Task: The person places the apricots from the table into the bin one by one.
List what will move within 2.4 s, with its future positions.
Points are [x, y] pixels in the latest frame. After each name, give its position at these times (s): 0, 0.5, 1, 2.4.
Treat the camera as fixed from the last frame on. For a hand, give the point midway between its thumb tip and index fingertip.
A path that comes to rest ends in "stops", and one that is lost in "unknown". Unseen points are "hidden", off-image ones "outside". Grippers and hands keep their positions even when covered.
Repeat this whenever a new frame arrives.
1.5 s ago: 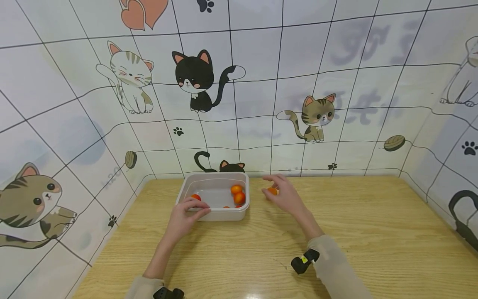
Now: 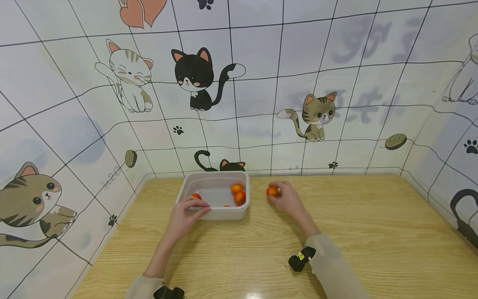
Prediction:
small orange apricot: [273, 191] [269, 190] [261, 188] [202, 191]
right hand: [272, 192] [267, 191] [261, 189] [241, 196]

